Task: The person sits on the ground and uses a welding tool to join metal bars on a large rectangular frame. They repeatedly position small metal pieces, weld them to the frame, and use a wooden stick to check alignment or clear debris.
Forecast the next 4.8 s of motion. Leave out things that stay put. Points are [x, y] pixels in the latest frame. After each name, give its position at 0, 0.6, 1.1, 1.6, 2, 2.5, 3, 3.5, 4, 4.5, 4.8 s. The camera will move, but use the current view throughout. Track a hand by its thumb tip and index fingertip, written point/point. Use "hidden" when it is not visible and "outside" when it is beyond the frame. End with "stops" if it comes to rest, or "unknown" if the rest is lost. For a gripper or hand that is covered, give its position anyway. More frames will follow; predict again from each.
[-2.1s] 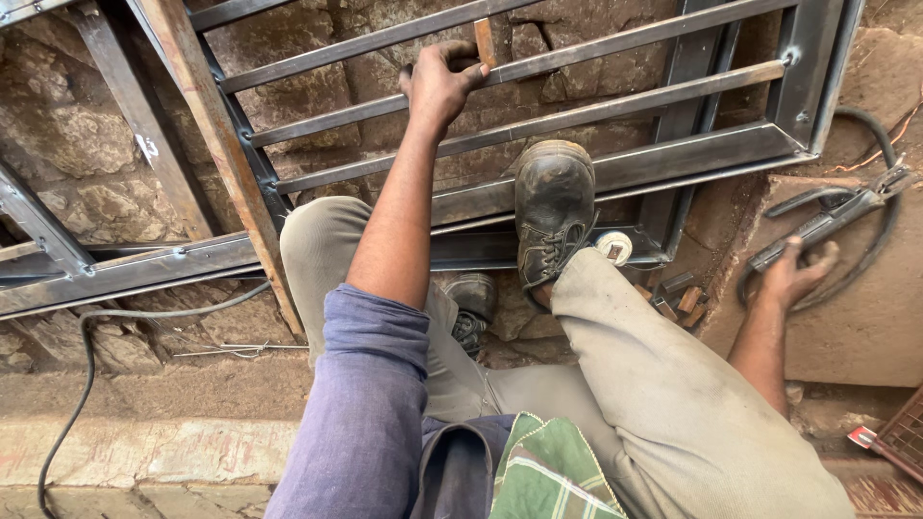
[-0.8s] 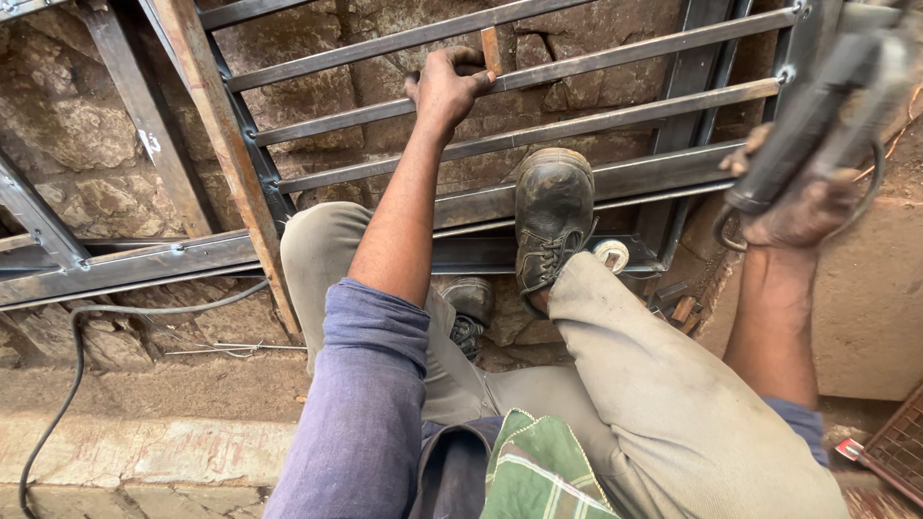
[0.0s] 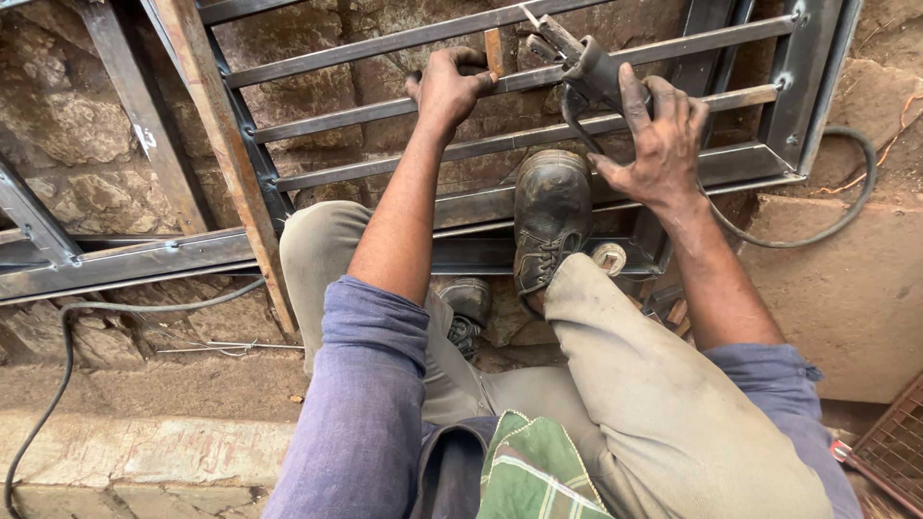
black welding electrode holder with cable: [600, 75] [607, 84] [586, 81] [586, 81] [587, 78] [615, 80] [602, 100] stops
left hand: [495, 77]/[486, 63] [496, 76]/[487, 63] [496, 76]/[487, 63] [487, 67]/[473, 50] [494, 72]/[480, 57] [498, 77]/[485, 61] [498, 73]/[485, 55] [496, 74]/[488, 60] [481, 65]/[475, 49] [495, 71]/[483, 55] [485, 73]/[477, 50]
right hand: [592, 163]/[631, 73] [590, 163]/[619, 73] [586, 160]/[603, 73] [582, 150]/[607, 75] [585, 151]/[608, 71] [599, 161]/[641, 78] [603, 179]/[627, 94] [606, 181]/[624, 95] stops

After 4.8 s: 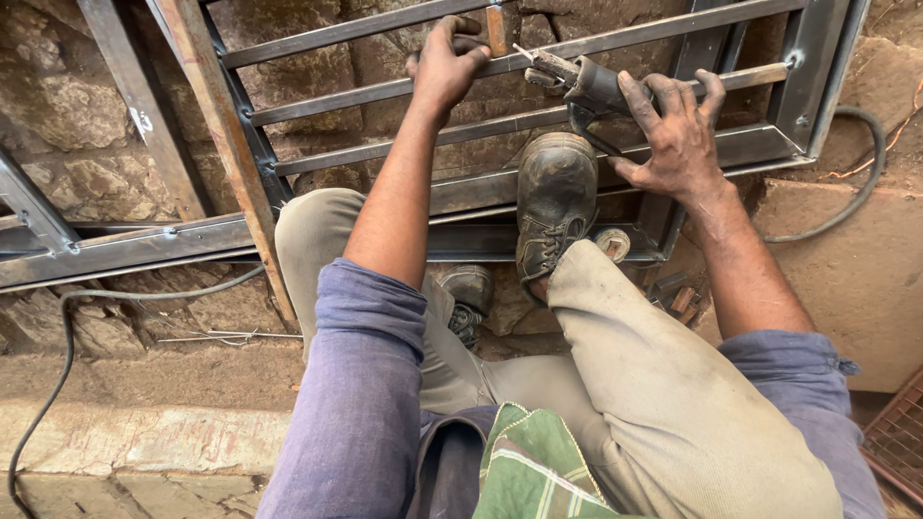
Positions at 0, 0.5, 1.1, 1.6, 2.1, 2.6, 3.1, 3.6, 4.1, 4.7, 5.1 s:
black welding electrode holder with cable: [604, 87] [657, 64] [838, 254] [833, 237] [792, 242] stops
left hand: [484, 55]/[476, 31] [424, 20]/[426, 5] outside [470, 54]/[470, 33] [456, 62]/[450, 61] [448, 51]/[438, 56] [451, 55]/[446, 59] [453, 56]/[446, 56] [450, 55]/[445, 60] [451, 56]/[447, 63] [466, 71]/[446, 65]
right hand: [615, 168]/[623, 78] [639, 153]/[710, 73] [770, 247]/[861, 266] [767, 238]/[848, 253] [654, 135]/[669, 123] [641, 133]/[654, 122] [589, 140]/[610, 141] [611, 139]/[625, 129] [602, 135]/[618, 133] [610, 136]/[599, 125] [619, 67]/[609, 64]

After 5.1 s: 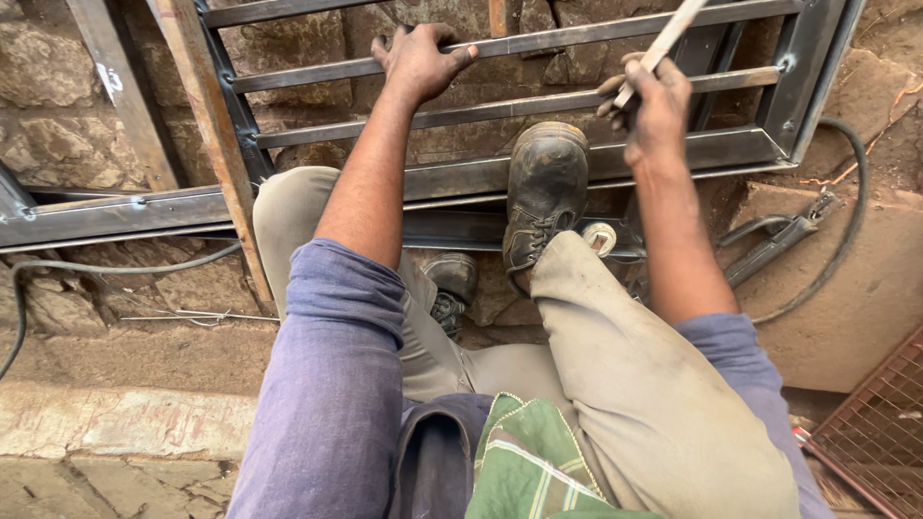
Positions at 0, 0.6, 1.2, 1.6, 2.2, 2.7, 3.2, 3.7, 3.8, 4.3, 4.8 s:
black welding electrode holder with cable: [773, 247] [773, 247] [773, 247] [773, 247] [773, 247] [773, 247] [773, 247] [780, 258] [793, 252] [659, 106] [613, 90]
flat rusty metal strip: [660, 46] [570, 55] [564, 54] [601, 24] outside [668, 37] [682, 61] stops
left hand: [477, 54]/[455, 47] [462, 28]/[455, 43] [458, 25]/[456, 46] [473, 38]/[465, 44] [499, 35]/[489, 37] [488, 36]/[487, 21] [493, 53]/[480, 28] [438, 94]/outside [438, 91]/outside [439, 90]/outside [440, 90]/outside
right hand: [635, 63]/[624, 60] [570, 71]/[553, 62] [576, 67]/[569, 34] [608, 58]/[607, 14] [583, 25]/[585, 38] [641, 86]/[629, 95] [798, 219]/[830, 222] [770, 241]/[814, 249] [783, 234]/[828, 232] [618, 169]/[675, 77] [591, 151]/[598, 72]

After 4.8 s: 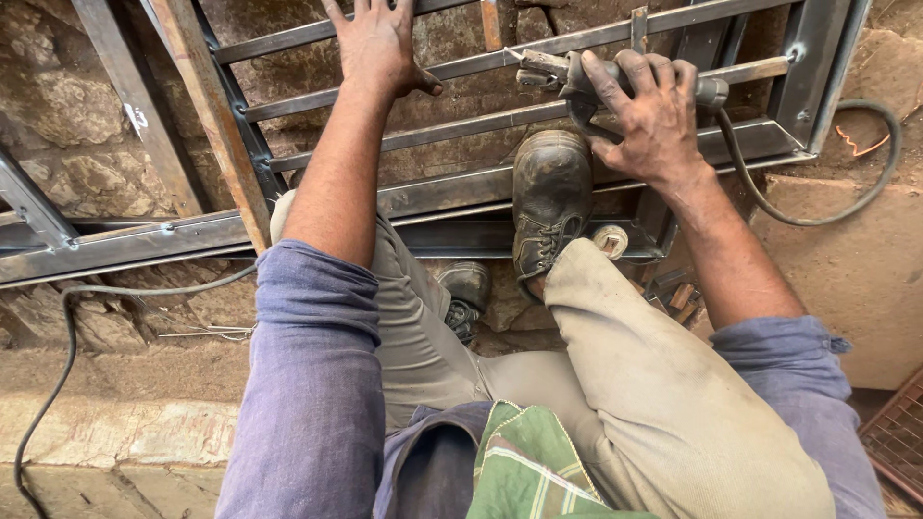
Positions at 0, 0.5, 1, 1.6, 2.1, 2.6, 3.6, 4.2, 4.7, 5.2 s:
black welding electrode holder with cable: [609, 79] [607, 78] [605, 78] [609, 76] [856, 142] [827, 239] [826, 307] stops
left hand: [437, 92]/outside [440, 91]/outside [439, 90]/outside [438, 91]/outside [439, 90]/outside [440, 92]/outside [434, 82]/outside [418, 94]/outside unknown
right hand: [593, 143]/[590, 62] [593, 139]/[584, 61] [593, 139]/[584, 60] [592, 131]/[589, 58] [773, 172]/[895, 132] [776, 223]/[865, 247] [639, 301]/[641, 283] [654, 333]/[689, 316] [694, 328]/[726, 321] [689, 320]/[698, 306]

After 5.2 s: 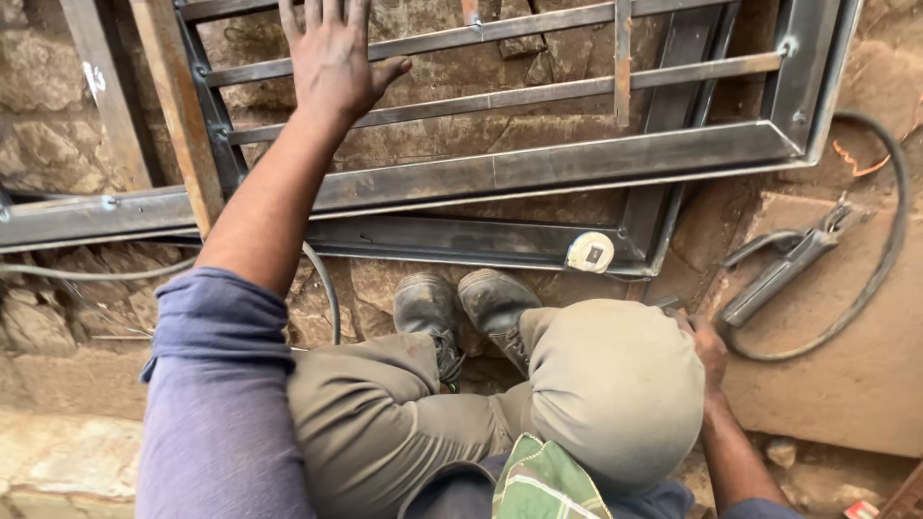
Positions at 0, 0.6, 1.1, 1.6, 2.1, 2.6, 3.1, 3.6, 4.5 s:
black welding electrode holder with cable: [783, 272] [783, 272] [783, 272] [783, 272] [783, 272] [783, 272] [795, 268] [678, 215] [549, 183]
short rusty metal tube piece: hidden [593, 193] [503, 144] [507, 130] stops
left hand: [407, 63]/outside [484, 206]/[473, 187] [503, 157]/[495, 132] stops
right hand: [660, 324]/[670, 312] [597, 223]/[609, 187] [523, 175]/[521, 147] [577, 175]/[581, 149] [606, 169]/[611, 142] [876, 255]/outside [797, 276]/[816, 270] [774, 255]/[776, 180] [561, 250]/[593, 161]

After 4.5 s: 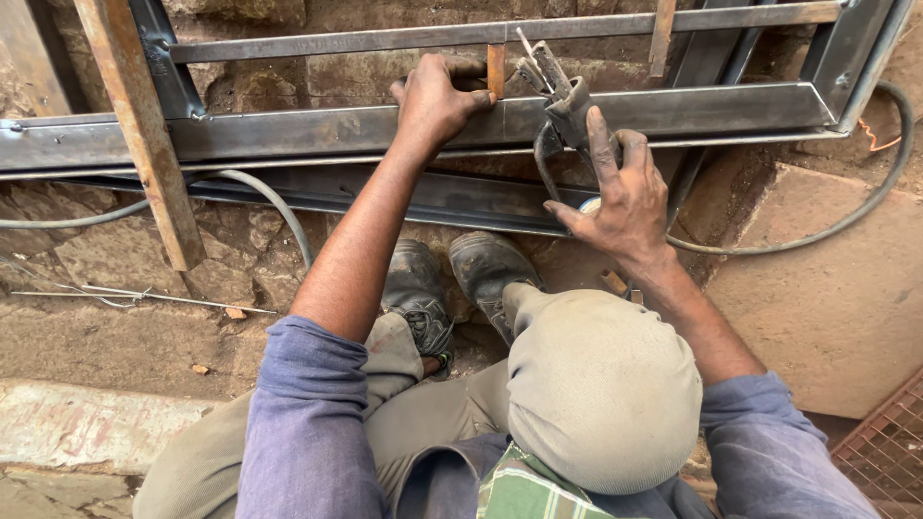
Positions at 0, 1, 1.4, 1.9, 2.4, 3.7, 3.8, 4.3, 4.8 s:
black welding electrode holder with cable: [581, 127] [575, 129] [571, 128] [566, 121] [589, 111] [588, 160] [589, 159] [574, 161] [570, 162]
left hand: [493, 100]/[483, 74] [491, 97]/[480, 75] [496, 94]/[486, 72] [472, 83]/[462, 65] [491, 92]/[480, 71] [479, 94]/[474, 63] [474, 91]/[475, 58] [489, 83]/[483, 62] [497, 82]/[487, 62]
right hand: [547, 213]/[595, 116] [548, 211]/[591, 114] [545, 211]/[584, 115] [547, 208]/[583, 106] [550, 202]/[612, 103] [551, 245]/[604, 155] [551, 246]/[602, 156] [545, 247]/[585, 156] [547, 245]/[588, 154]

